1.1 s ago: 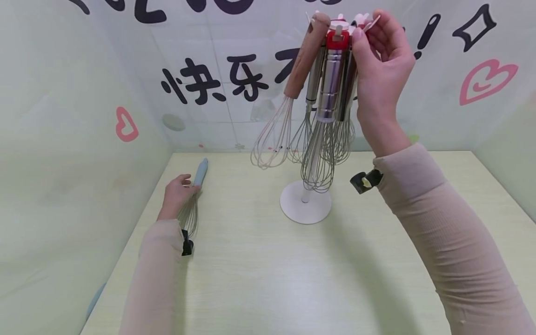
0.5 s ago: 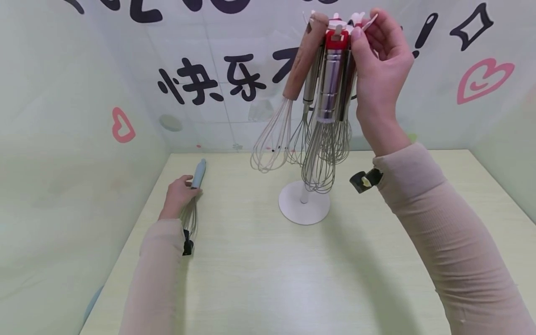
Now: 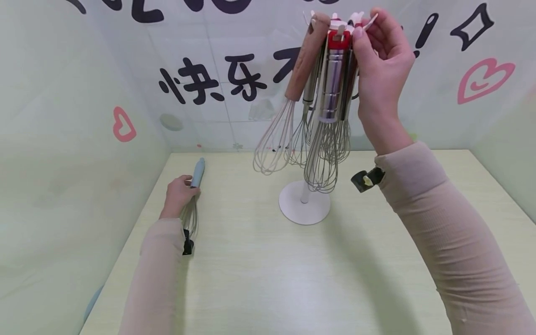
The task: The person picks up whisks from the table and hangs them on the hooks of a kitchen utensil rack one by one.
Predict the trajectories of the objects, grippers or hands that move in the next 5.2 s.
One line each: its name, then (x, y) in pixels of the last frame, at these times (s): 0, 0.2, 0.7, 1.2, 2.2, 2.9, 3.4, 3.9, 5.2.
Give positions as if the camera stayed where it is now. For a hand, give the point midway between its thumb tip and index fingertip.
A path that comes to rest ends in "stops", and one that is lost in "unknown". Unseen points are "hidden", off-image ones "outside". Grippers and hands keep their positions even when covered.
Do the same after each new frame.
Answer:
whisk with light blue handle: (194, 193) (194, 191) (193, 187) (196, 178) (203, 162) (214, 151) (224, 139) (231, 128) (251, 114)
left hand: (188, 183) (187, 182) (185, 175) (190, 165) (196, 149) (208, 138) (217, 127) (225, 118) (244, 105)
right hand: (353, 23) (354, 22) (355, 22) (362, 20) (347, 26) (344, 23) (342, 23) (351, 22) (355, 19)

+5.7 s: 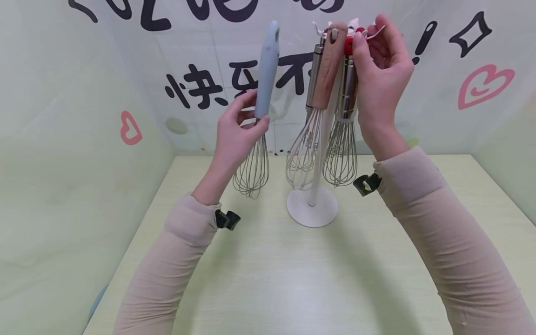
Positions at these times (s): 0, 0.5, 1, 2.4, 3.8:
whisk with light blue handle: (262, 112) (274, 107) (282, 105) (291, 106) (301, 108)
left hand: (256, 104) (269, 100) (278, 100) (287, 101) (294, 111)

